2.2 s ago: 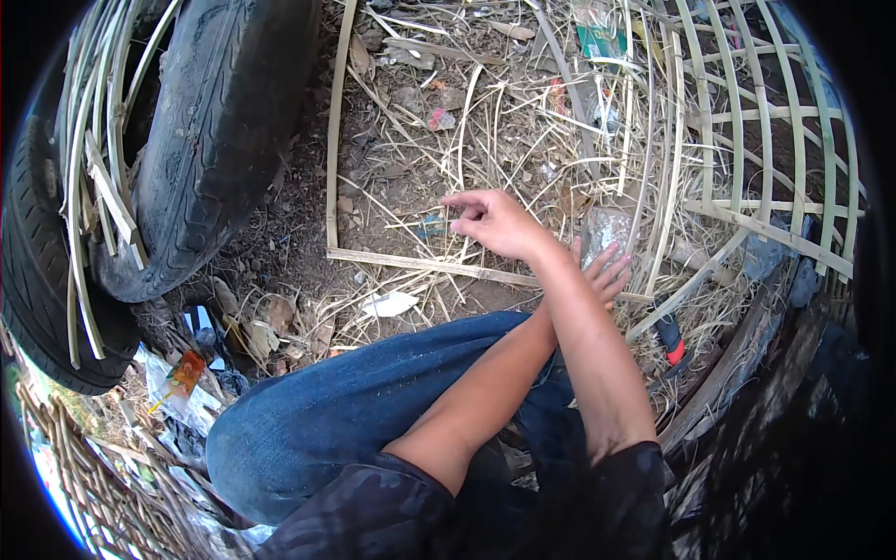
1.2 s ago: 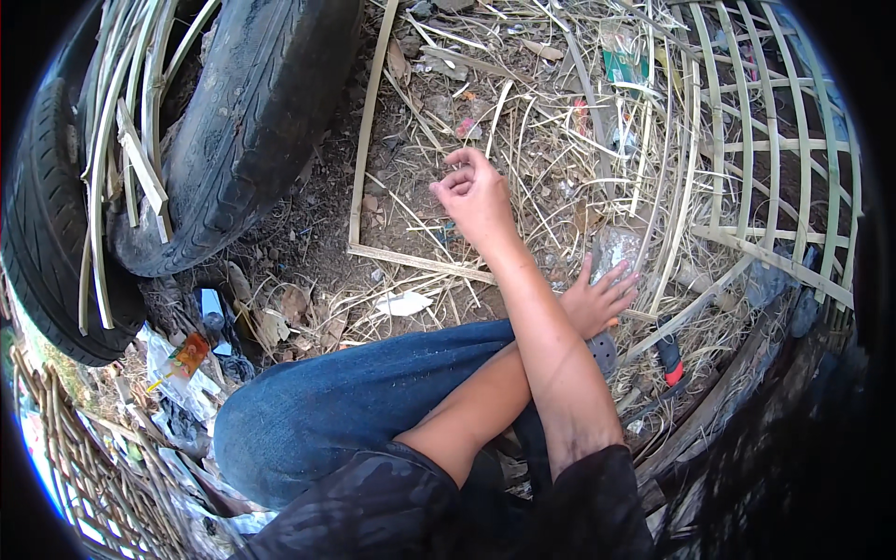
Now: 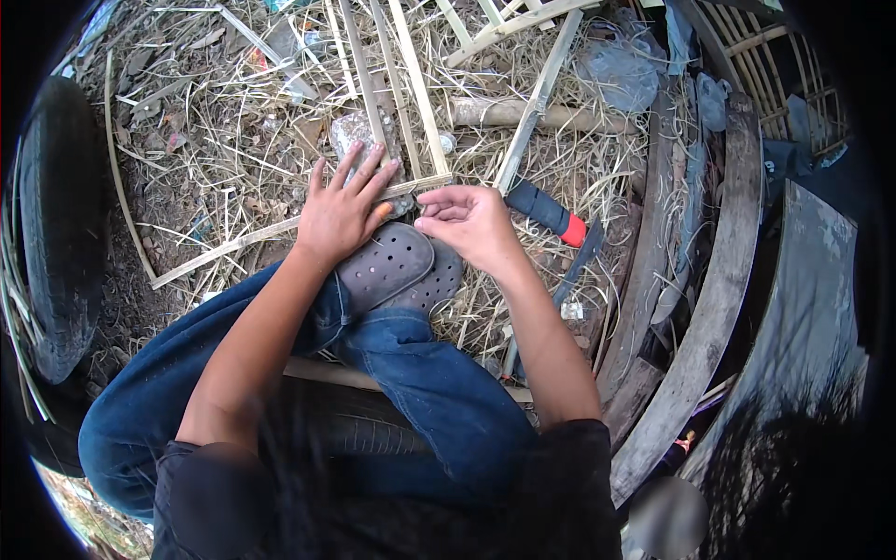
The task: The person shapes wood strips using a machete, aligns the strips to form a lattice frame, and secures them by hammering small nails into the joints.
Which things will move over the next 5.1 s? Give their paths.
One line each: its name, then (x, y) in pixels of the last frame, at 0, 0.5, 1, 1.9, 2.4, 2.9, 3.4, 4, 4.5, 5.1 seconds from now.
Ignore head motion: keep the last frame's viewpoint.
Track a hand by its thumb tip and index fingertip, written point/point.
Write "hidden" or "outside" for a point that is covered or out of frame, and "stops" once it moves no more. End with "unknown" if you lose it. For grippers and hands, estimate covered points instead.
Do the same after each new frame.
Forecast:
hammer with pale handle: hidden (524, 286) (524, 286) (524, 286) (524, 286) (524, 286) (524, 286) (534, 295) (536, 305) (570, 301)
small nail: (419, 210) (445, 178) (434, 185) (400, 185) (402, 187) hidden hidden hidden hidden hidden
right hand: (423, 211)/(423, 205) (446, 184)/(445, 178) (433, 192)/(439, 176) (408, 194)/(406, 186) (410, 194)/(409, 188) (514, 257)/(524, 227) (513, 350)/(524, 339) (512, 326)/(528, 311) (513, 341)/(524, 336) (544, 337)/(564, 312)

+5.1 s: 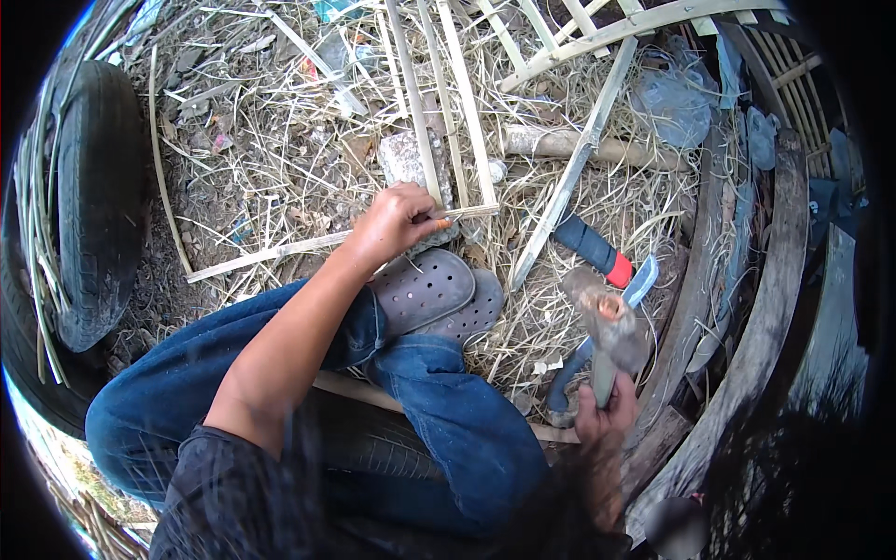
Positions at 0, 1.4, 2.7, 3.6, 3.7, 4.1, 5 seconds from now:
hammer with pale handle: (606, 357) (488, 269) (491, 276) (446, 278) stops
left hand: (445, 226)/(427, 218) (439, 227)/(429, 216) (441, 225)/(426, 216) (436, 219)/(440, 209) stops
right hand: (578, 381)/(601, 357) (496, 319)/(512, 296) (506, 321)/(523, 295) (487, 322)/(507, 294) stops

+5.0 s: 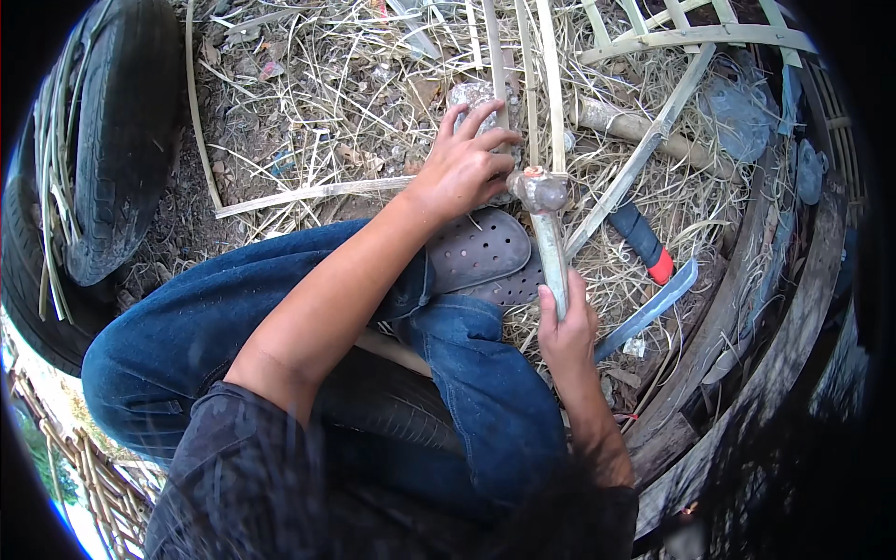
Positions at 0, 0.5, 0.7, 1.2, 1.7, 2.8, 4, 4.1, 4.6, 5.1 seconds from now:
hammer with pale handle: (549, 239) (557, 252) (555, 255) (559, 256) (580, 249) (546, 232) (575, 250) (572, 249) (551, 249) (528, 240)
bamboo strip frame: (385, 183) (385, 183) (385, 183) (385, 183) (382, 184) (358, 188) (389, 184) stops
left hand: (497, 183)/(508, 171) (499, 182)/(510, 171) (499, 180)/(509, 172) (501, 181)/(503, 173) (499, 193)/(492, 153) (482, 187)/(421, 186) (521, 192)/(532, 129) (521, 192)/(537, 137) (514, 182)/(543, 144) (514, 185)/(537, 142)
right hand: (541, 294)/(565, 269) (545, 295)/(571, 270) (543, 298)/(568, 273) (548, 297)/(569, 273) (566, 293)/(584, 272) (542, 285)/(564, 260) (562, 294)/(580, 272) (559, 293)/(578, 271) (544, 295)/(567, 270) (531, 292)/(559, 265)

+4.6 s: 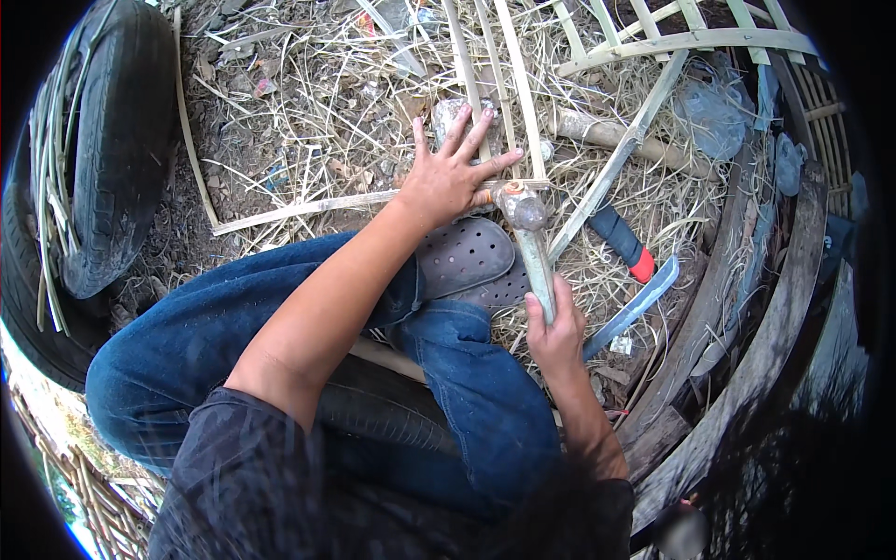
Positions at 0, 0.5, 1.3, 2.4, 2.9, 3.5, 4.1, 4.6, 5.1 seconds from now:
hammer with pale handle: (533, 252) (511, 245) (568, 271) (561, 250) (566, 256) (536, 249) (537, 252) (531, 244) (532, 240)
left hand: (496, 191)/(523, 154) (496, 194)/(517, 153) (496, 189)/(486, 178) (498, 196)/(483, 181) (483, 192)/(470, 179) (476, 187)/(473, 178) (481, 188)/(483, 181) stops
right hand: (528, 296)/(550, 271) (516, 293)/(542, 267) (558, 312)/(573, 293) (551, 293)/(565, 274) (556, 294)/(571, 274) (529, 295)/(550, 268) stops

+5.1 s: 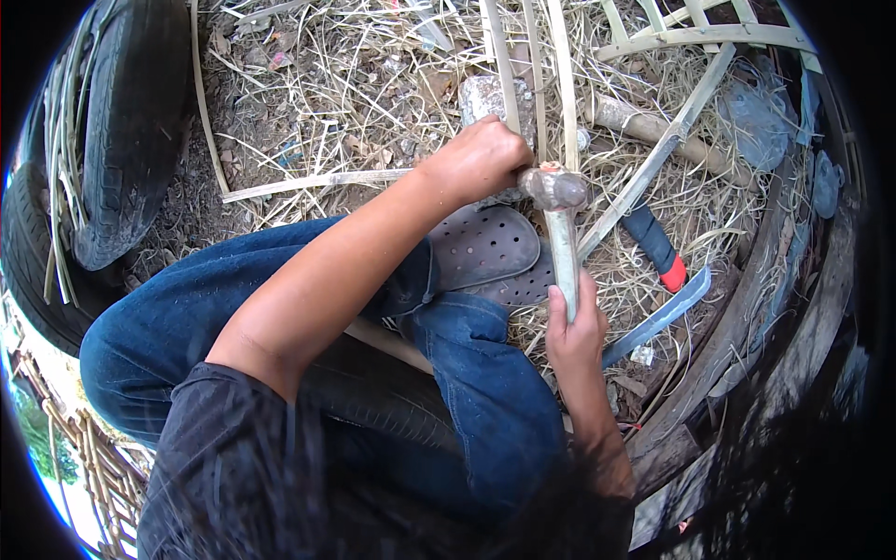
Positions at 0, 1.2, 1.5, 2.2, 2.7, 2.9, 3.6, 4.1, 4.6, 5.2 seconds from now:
hammer with pale handle: (561, 238) (563, 239) (599, 241) (592, 240) (615, 163) (590, 150) (578, 116) (571, 114) (559, 202) (550, 189)
bamboo strip frame: (389, 175) (389, 175) (389, 175) (389, 175) (389, 175) (389, 175) (353, 156) (365, 155) (358, 157) (350, 155)
left hand: (511, 176)/(510, 170) (517, 180)/(514, 171) (518, 189)/(515, 170) (517, 190)/(535, 140) (497, 182)/(510, 149) (490, 174)/(511, 137) (493, 161)/(467, 118) (501, 168)/(455, 157) (506, 179)/(457, 160) (509, 186)/(468, 157)
right hand: (552, 299)/(576, 274) (552, 296)/(573, 271) (578, 296)/(594, 276) (576, 290)/(589, 273) (577, 206)/(590, 200) (551, 187)/(566, 185) (545, 141)/(563, 142) (538, 143)/(558, 144) (558, 246)/(570, 234) (550, 246)/(575, 226)

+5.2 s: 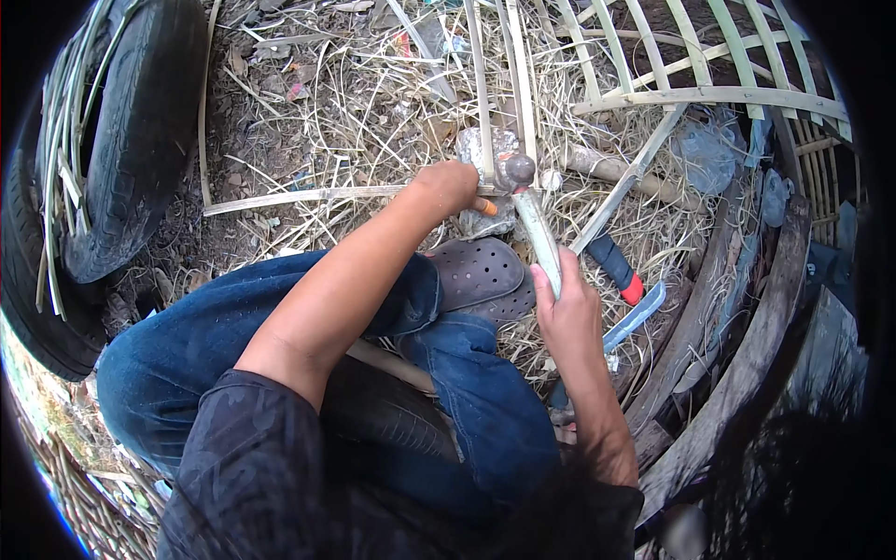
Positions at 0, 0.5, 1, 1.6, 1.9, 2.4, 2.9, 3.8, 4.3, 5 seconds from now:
hammer with pale handle: (535, 224) (540, 224) (528, 224) (540, 219) (540, 204) (548, 195) (540, 186) (549, 187) stops
left hand: (494, 220)/(456, 194) (495, 220)/(463, 193) (495, 217)/(463, 190) (498, 222)/(469, 193) (501, 218)/(474, 188) (505, 222)/(480, 190) (503, 216)/(478, 187) (506, 225)/(489, 193) (507, 223)/(480, 194) (506, 219)/(477, 192)
right hand: (537, 269)/(554, 252) (534, 268)/(553, 249) (528, 268)/(547, 249) (539, 266)/(559, 245) (543, 258)/(565, 233) (541, 249)/(560, 227) (547, 240)/(567, 220) (550, 244)/(572, 221) (554, 245)/(571, 225) (542, 243)/(560, 227)

